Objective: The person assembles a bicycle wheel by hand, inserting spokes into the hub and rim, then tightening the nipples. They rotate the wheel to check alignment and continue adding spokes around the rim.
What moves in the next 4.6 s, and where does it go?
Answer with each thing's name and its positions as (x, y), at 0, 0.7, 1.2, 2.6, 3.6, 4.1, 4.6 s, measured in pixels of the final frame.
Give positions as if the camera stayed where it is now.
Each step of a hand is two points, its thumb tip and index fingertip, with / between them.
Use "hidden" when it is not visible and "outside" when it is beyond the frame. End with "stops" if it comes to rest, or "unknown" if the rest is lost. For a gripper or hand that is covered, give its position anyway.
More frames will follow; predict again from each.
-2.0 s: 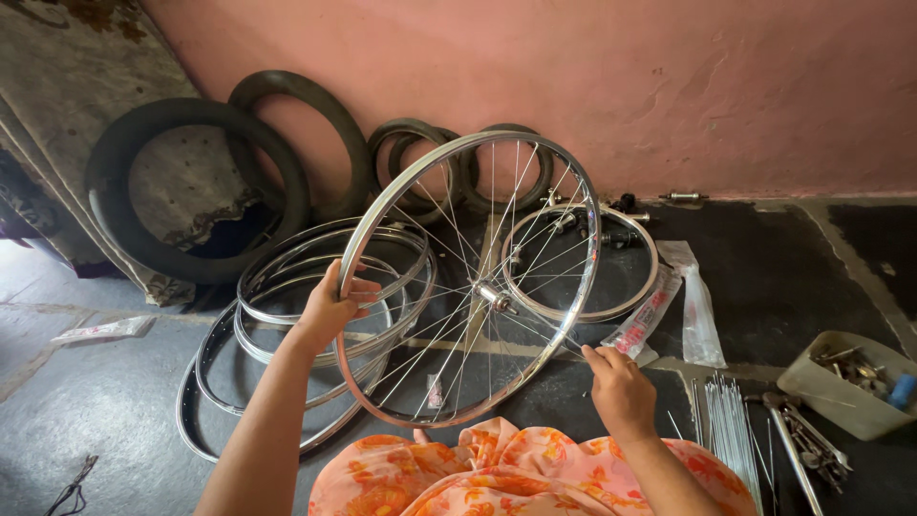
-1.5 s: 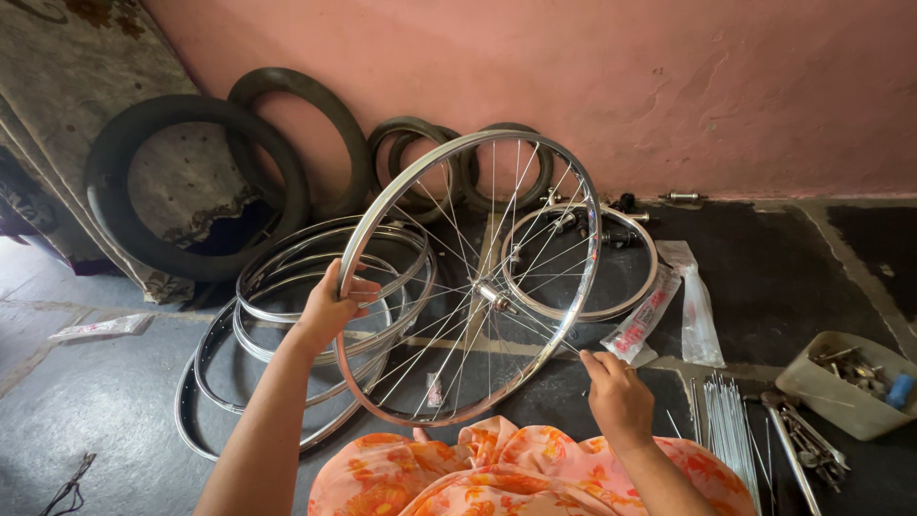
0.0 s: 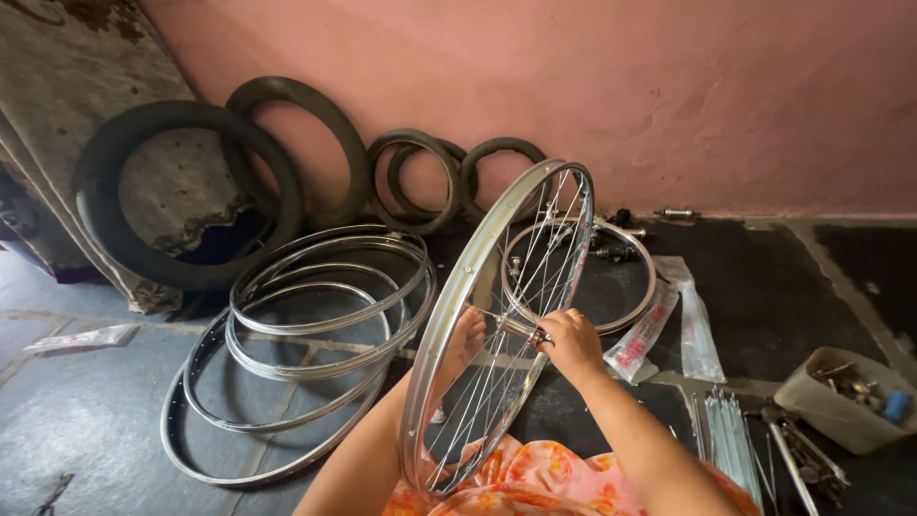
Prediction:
silver spoked bicycle wheel: (499, 327) (495, 333) (487, 330) (485, 330) (479, 331) (494, 329) (482, 328)
thin steel spoke: (489, 315) (456, 316) (451, 318) (483, 293) (469, 315) (527, 342) (560, 357)
left hand: (479, 302)/(475, 305) (401, 295)/(406, 292) (397, 301)/(399, 300) (486, 235)/(480, 226) (439, 393)/(446, 359) (455, 421)/(445, 380) (429, 417)/(441, 395)
right hand: (540, 345)/(538, 323) (534, 344)/(534, 326) (531, 343)/(528, 324) (530, 344)/(524, 325) (492, 341)/(486, 321) (501, 361)/(486, 344) (609, 342)/(601, 323)

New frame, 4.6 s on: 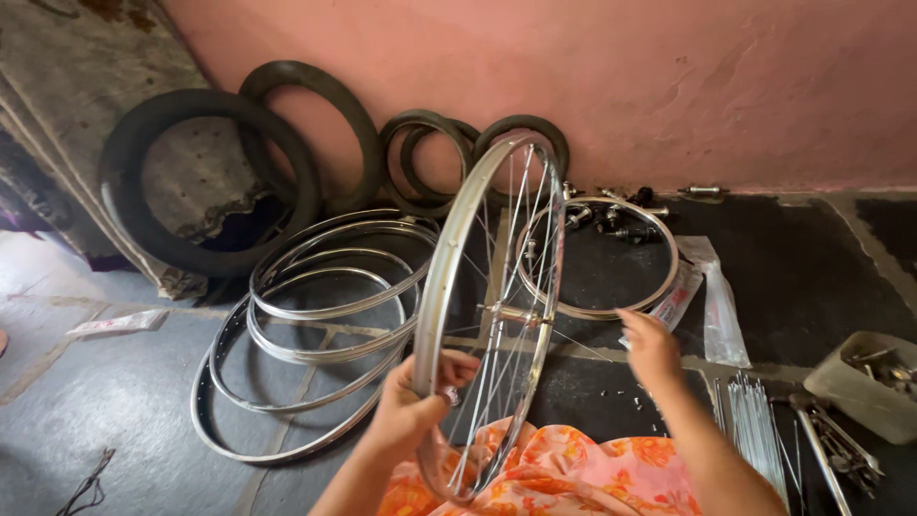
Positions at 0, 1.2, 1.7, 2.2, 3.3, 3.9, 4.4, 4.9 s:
silver spoked bicycle wheel: (493, 314) (517, 295) (543, 314) (558, 317) (536, 325) (542, 321) (537, 323) (534, 323)
left hand: (440, 403)/(452, 381) (516, 342)/(525, 322) (570, 369)/(600, 357) (605, 359)/(610, 358) (591, 353)/(597, 348) (599, 348)/(603, 350) (592, 348)/(599, 348) (584, 357)/(592, 346)
right hand: (627, 326)/(619, 307) (602, 373)/(598, 371) (583, 501)/(580, 489) (601, 489)/(597, 482) (604, 372)/(597, 352) (607, 365)/(605, 348) (599, 366)/(597, 348) (609, 390)/(594, 360)

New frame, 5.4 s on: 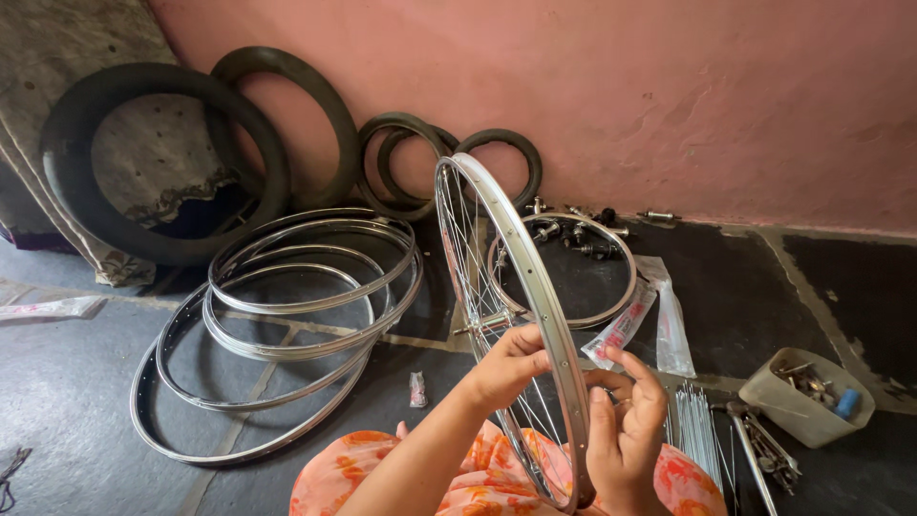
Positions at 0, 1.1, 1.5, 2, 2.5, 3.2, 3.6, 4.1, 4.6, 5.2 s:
left hand: (554, 358)/(567, 353) (546, 349)/(554, 357) (543, 350)/(554, 340) (551, 350)/(564, 353) (548, 352)/(562, 353) (545, 357)/(559, 351) (559, 357)/(570, 363) (551, 408)/(551, 404) (560, 414)/(566, 406) (505, 310)/(505, 295)
right hand: (596, 394)/(621, 358) (582, 418)/(605, 380) (580, 411)/(592, 378) (580, 411)/(591, 380) (580, 414)/(589, 382) (580, 417)/(590, 385) (582, 421)/(592, 388) (571, 426)/(589, 387) (579, 423)/(597, 391) (590, 423)/(607, 393)

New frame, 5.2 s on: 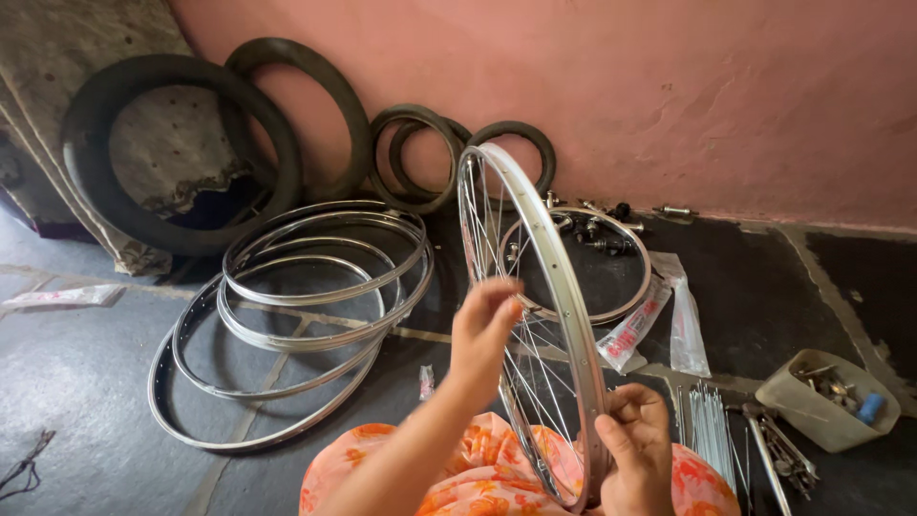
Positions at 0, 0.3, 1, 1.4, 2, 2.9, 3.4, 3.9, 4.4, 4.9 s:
silver spoked bicycle wheel: (530, 324) (538, 320) (537, 321) (540, 320) (532, 322) (507, 280) (497, 276) (501, 286) stops
left hand: (517, 307)/(517, 292) (538, 237)/(536, 228) (547, 230)/(554, 226) (571, 252)/(561, 216) (558, 255)/(553, 220) (468, 194)/(482, 181) (469, 193)/(472, 177) (497, 207)/(482, 195) (488, 219)/(480, 198) (468, 224)/(462, 203)
right hand: (601, 422)/(620, 392) (604, 420)/(611, 397) (609, 399)/(611, 372) (555, 215)/(552, 207) (538, 213)/(542, 211) (500, 373)/(487, 340) (498, 306)/(491, 292) (515, 265)/(516, 233) (526, 268)/(535, 272) (517, 263)/(509, 260)

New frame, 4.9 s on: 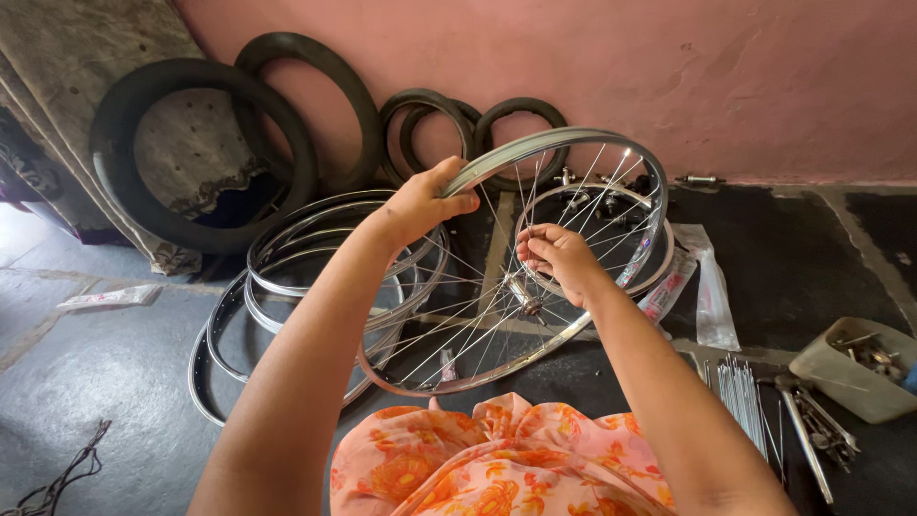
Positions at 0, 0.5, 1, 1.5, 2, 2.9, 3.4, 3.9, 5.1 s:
silver spoked bicycle wheel: (512, 269) (515, 268) (510, 265) (502, 262) (504, 263) (494, 252) stops
left hand: (476, 206)/(470, 185) (483, 203)/(480, 182) (488, 202)/(485, 173) (484, 182)/(479, 168) (496, 190)/(498, 162) (423, 184)/(439, 162) (426, 186)/(443, 164) (426, 191)/(448, 165) (422, 197)/(445, 171)
right hand: (531, 242)/(522, 240) (522, 261)/(536, 227) (516, 279)/(520, 272) (516, 278)/(517, 272) (521, 277)/(520, 266) (538, 318)/(513, 293) (536, 320)/(511, 290) (538, 327)/(512, 287) (533, 329)/(517, 287)

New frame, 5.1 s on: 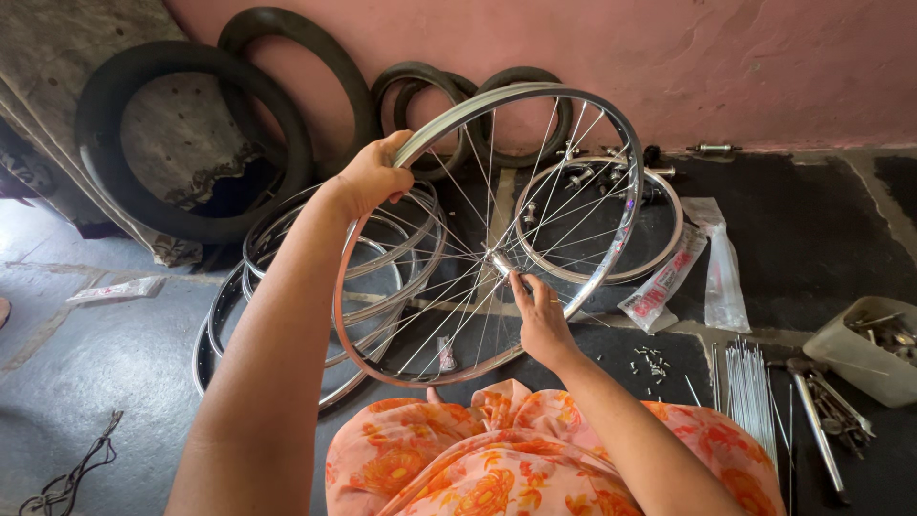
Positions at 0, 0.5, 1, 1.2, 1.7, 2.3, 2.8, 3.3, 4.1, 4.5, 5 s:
silver spoked bicycle wheel: (489, 242) (488, 244) (487, 246) (489, 246) (493, 252) (492, 254) (497, 253) (504, 253) (504, 246) (509, 239) (522, 235)
left hand: (406, 185)/(430, 155) (406, 187)/(429, 154) (403, 193)/(429, 156) (408, 194)/(433, 158) (429, 204)/(449, 163) (434, 216)/(444, 167) (437, 218)/(451, 168) (444, 226)/(458, 174) (439, 207)/(452, 161) (445, 180)/(458, 139) (459, 176)/(472, 132)
right hand: (531, 315)/(514, 273) (529, 317)/(519, 270) (529, 314)/(519, 272) (528, 307)/(521, 267) (496, 272)/(498, 265) (508, 265)/(509, 261) (518, 260)/(522, 256) (512, 226)/(526, 200) (521, 331)/(521, 331) (531, 316)/(523, 305) (540, 305)/(536, 298)

